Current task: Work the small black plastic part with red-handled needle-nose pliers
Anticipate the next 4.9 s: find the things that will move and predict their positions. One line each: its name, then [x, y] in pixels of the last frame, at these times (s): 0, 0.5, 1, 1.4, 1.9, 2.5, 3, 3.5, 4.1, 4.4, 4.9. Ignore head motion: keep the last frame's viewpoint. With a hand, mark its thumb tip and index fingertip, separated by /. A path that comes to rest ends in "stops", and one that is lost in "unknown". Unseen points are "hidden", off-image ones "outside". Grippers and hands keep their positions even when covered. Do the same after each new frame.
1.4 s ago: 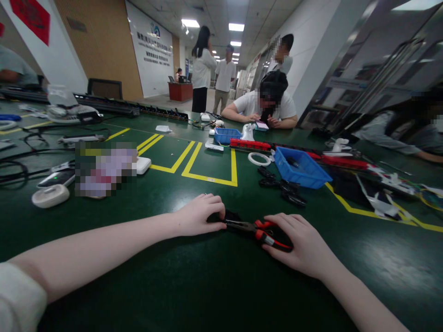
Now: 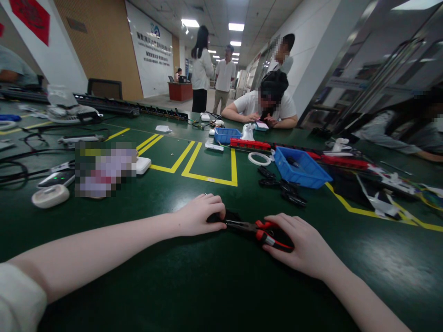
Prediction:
red-handled needle-nose pliers: [260, 231] [259, 231] [259, 231] [259, 231] [262, 228] [262, 228] [261, 232] [264, 233] [263, 228] [262, 227] [269, 222]
left hand: [224, 226]/[221, 220] [223, 225]/[221, 220] [224, 226]/[221, 220] [224, 226]/[221, 220] [222, 227]/[220, 223] [222, 227]/[227, 223] [222, 226]/[225, 224] [223, 228]/[227, 224] [224, 227]/[227, 222] [224, 225]/[228, 222] [220, 216]/[228, 219]
right hand: [267, 243]/[263, 221] [267, 244]/[262, 220] [268, 244]/[265, 224] [267, 242]/[265, 221] [269, 237]/[270, 214] [270, 238]/[271, 214] [268, 240]/[269, 221] [271, 242]/[270, 222] [271, 238]/[268, 218] [270, 235]/[266, 212] [274, 229]/[270, 205]

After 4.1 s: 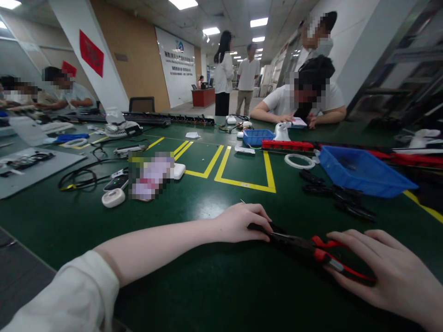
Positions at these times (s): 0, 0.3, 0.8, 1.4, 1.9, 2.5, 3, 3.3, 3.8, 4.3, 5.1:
red-handled needle-nose pliers: [318, 248] [317, 247] [327, 242] [337, 248] [313, 234] [305, 227] [305, 229] [300, 231] [295, 234] stops
small black plastic part: [269, 231] [268, 231] [272, 237] [266, 236] [266, 230] [267, 231] [265, 231] [265, 237] [267, 249] stops
left hand: [268, 241]/[271, 236] [267, 239]/[272, 236] [261, 228]/[272, 233] [264, 236]/[271, 233] [273, 249]/[271, 230] [271, 248]/[272, 229] [272, 250]/[278, 217] [272, 258]/[275, 225] [280, 278]/[278, 236] [284, 284]/[275, 240] [284, 285]/[266, 244]
right hand: [330, 262]/[325, 236] [329, 257]/[322, 229] [335, 251]/[328, 222] [336, 248]/[332, 235] [311, 235]/[299, 223] [288, 225]/[298, 222] [296, 235]/[300, 226] [300, 231]/[298, 228] [296, 228]/[294, 229] [293, 228]/[293, 234] [293, 227]/[294, 232]

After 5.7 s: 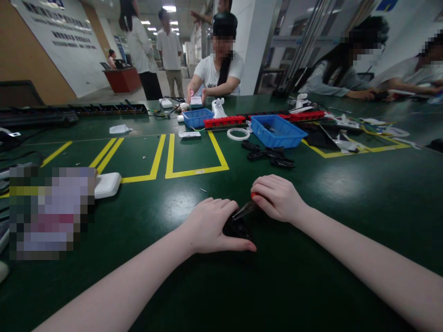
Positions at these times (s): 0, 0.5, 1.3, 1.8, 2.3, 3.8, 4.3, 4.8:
left hand: [258, 251]/[234, 222] [256, 235]/[235, 219] [259, 246]/[234, 222] [259, 247]/[234, 222] [258, 243]/[235, 222] [257, 252]/[235, 224] stops
right hand: [252, 195]/[253, 198] [252, 195]/[254, 199] [251, 195]/[255, 199] [251, 194]/[253, 199] [251, 195]/[253, 200] [243, 224]/[253, 205] stops

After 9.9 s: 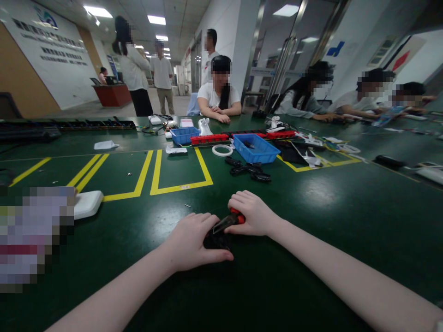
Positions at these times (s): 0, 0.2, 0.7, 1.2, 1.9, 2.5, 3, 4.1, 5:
left hand: [234, 255]/[219, 235] [234, 256]/[219, 235] [233, 258]/[218, 235] [234, 261]/[217, 236] [234, 263]/[216, 236] [233, 265]/[219, 234] [233, 265]/[219, 234] [233, 260]/[218, 235] [231, 256]/[217, 237]
right hand: [222, 232]/[232, 215] [222, 232]/[232, 215] [222, 232]/[232, 215] [222, 233]/[230, 216] [222, 233]/[230, 216] [223, 235]/[230, 216] [223, 235]/[229, 216] [224, 235]/[232, 218] [232, 225]/[227, 208]

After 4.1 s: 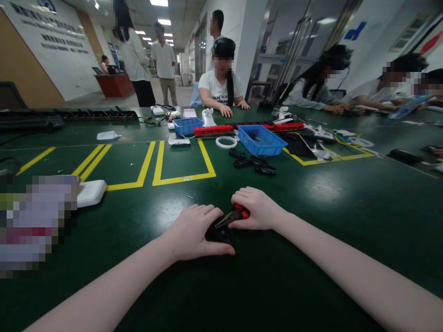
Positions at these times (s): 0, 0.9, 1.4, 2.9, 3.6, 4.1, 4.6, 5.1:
right hand: [227, 227]/[235, 211] [235, 217]/[231, 200] [233, 219]/[237, 203] [230, 224]/[235, 206] [229, 224]/[238, 210] [229, 223]/[238, 209] stops

